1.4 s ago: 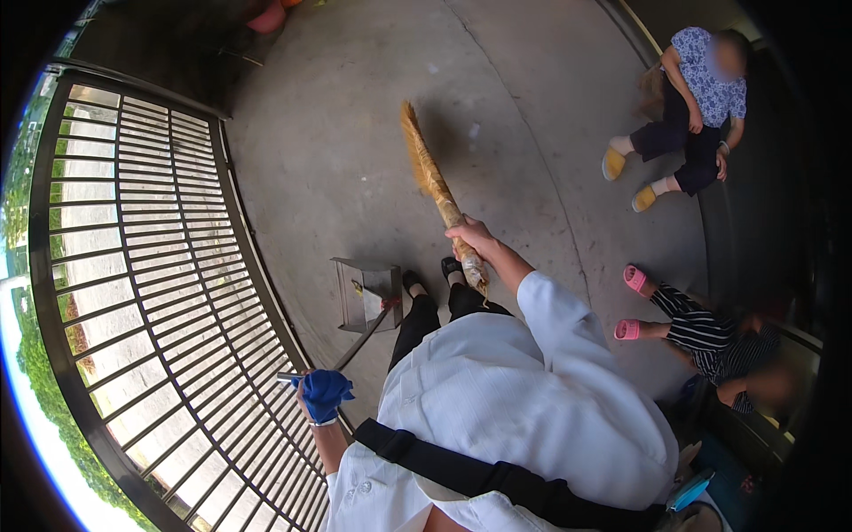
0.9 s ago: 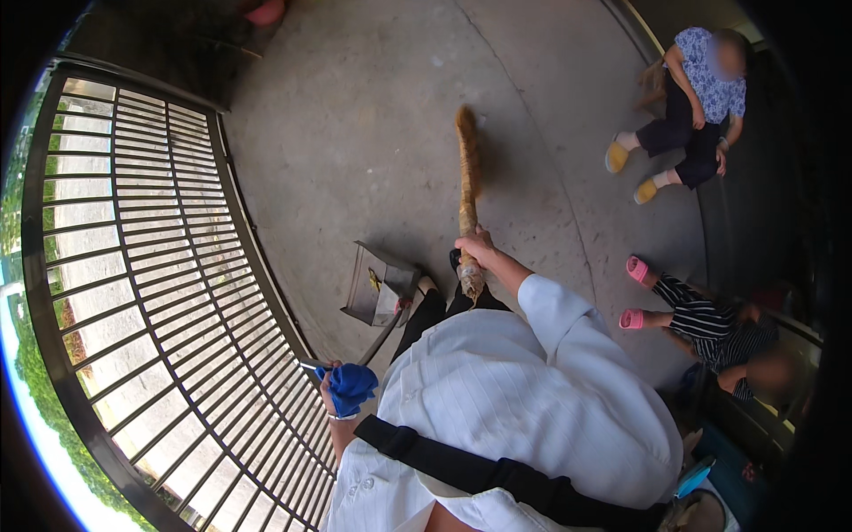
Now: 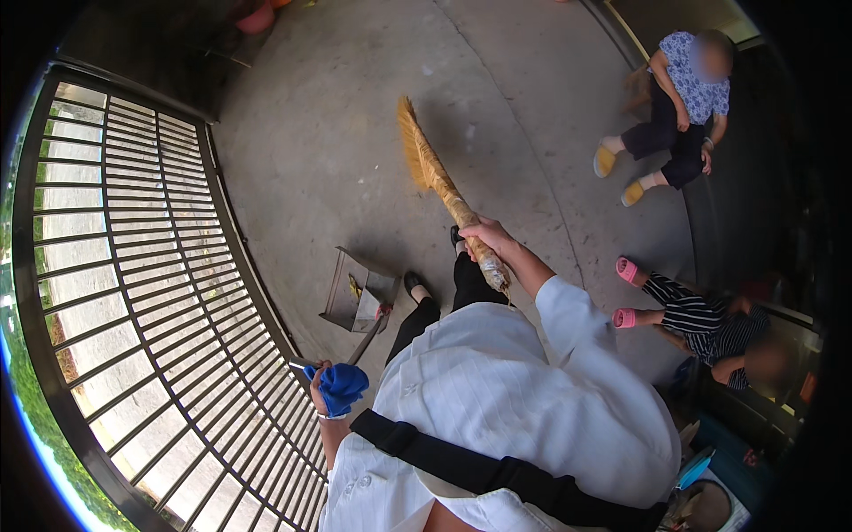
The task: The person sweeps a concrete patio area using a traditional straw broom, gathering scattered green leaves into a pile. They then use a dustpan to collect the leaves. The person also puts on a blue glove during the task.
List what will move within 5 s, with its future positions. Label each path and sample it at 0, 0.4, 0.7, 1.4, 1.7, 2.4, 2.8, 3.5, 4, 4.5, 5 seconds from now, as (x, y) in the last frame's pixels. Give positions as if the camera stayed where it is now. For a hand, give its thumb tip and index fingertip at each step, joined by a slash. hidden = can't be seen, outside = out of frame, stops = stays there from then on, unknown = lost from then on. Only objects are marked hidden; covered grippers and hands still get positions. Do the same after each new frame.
straw broom: (443, 186) (503, 141) (479, 139) (532, 100) (541, 100) (522, 90) (531, 105) (541, 106) (532, 120) (562, 154) (548, 127)
long-handled metal dustpan: (359, 294) (370, 276) (388, 249) (414, 192) (419, 188) (410, 194) (412, 186) (418, 180) (414, 185) (419, 188) (417, 182)
crumpled blue cloth: (341, 386) (348, 369) (353, 356) (379, 313) (382, 309) (369, 304) (376, 299) (370, 284) (359, 289) (350, 281) (350, 282)
left hand: (323, 369)/(324, 364) (324, 353)/(325, 349) (328, 338)/(330, 332) (356, 292)/(350, 282) (353, 287)/(356, 277) (344, 282)/(345, 275) (352, 275)/(350, 268) (347, 260)/(346, 253) (335, 262)/(338, 257) (334, 255)/(337, 251) (324, 250)/(334, 248)
right hand: (462, 231)/(465, 226) (504, 194)/(511, 180) (474, 192)/(489, 167) (540, 152)/(543, 138) (529, 139)/(542, 127) (531, 138)/(538, 118) (544, 166)/(549, 142) (540, 159)/(550, 140) (547, 200)/(559, 174) (556, 217)/(569, 198) (544, 183)/(555, 165)

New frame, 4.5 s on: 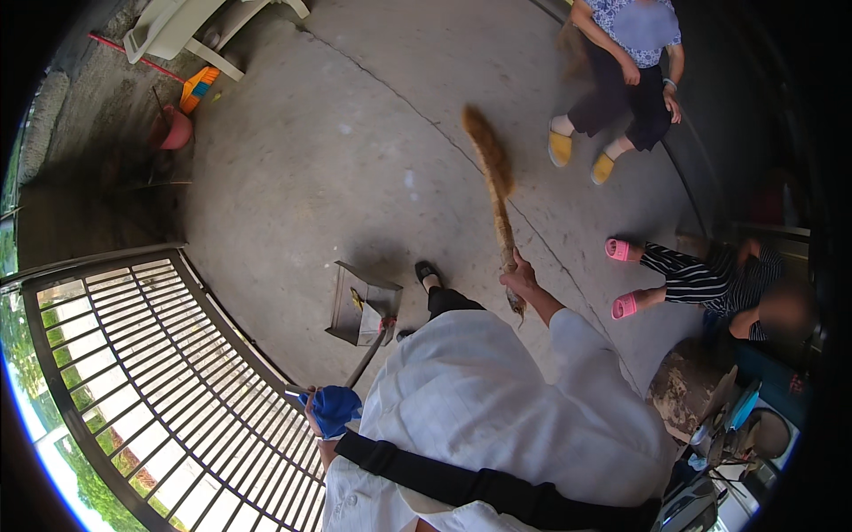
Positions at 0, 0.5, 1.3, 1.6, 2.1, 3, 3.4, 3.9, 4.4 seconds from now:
straw broom: (498, 202) (473, 180) (398, 142) (387, 130) (359, 107) (367, 31) (377, 23) (355, 37) (318, 122)
long-handled metal dustpan: (363, 306) (359, 301) (336, 298) (318, 276) (283, 220) (295, 191) (292, 154) (311, 154) (306, 189)
crumpled blue cloth: (334, 408) (334, 409) (318, 399) (296, 364) (262, 311) (279, 279) (274, 242) (301, 252) (322, 283)
left hand: (315, 393)/(316, 389) (306, 392)/(313, 389) (296, 387)/(298, 383) (272, 351)/(284, 367) (242, 304)/(254, 317) (257, 281)/(267, 274) (253, 236)/(265, 255) (279, 252)/(291, 263) (297, 286)/(309, 288)
right hand: (505, 279)/(518, 246) (483, 249)/(494, 217) (424, 201)/(431, 167) (408, 187)/(415, 156) (402, 151)/(403, 125) (398, 61)/(402, 46) (405, 50)/(404, 34) (397, 60)/(391, 44) (371, 131)/(360, 117)

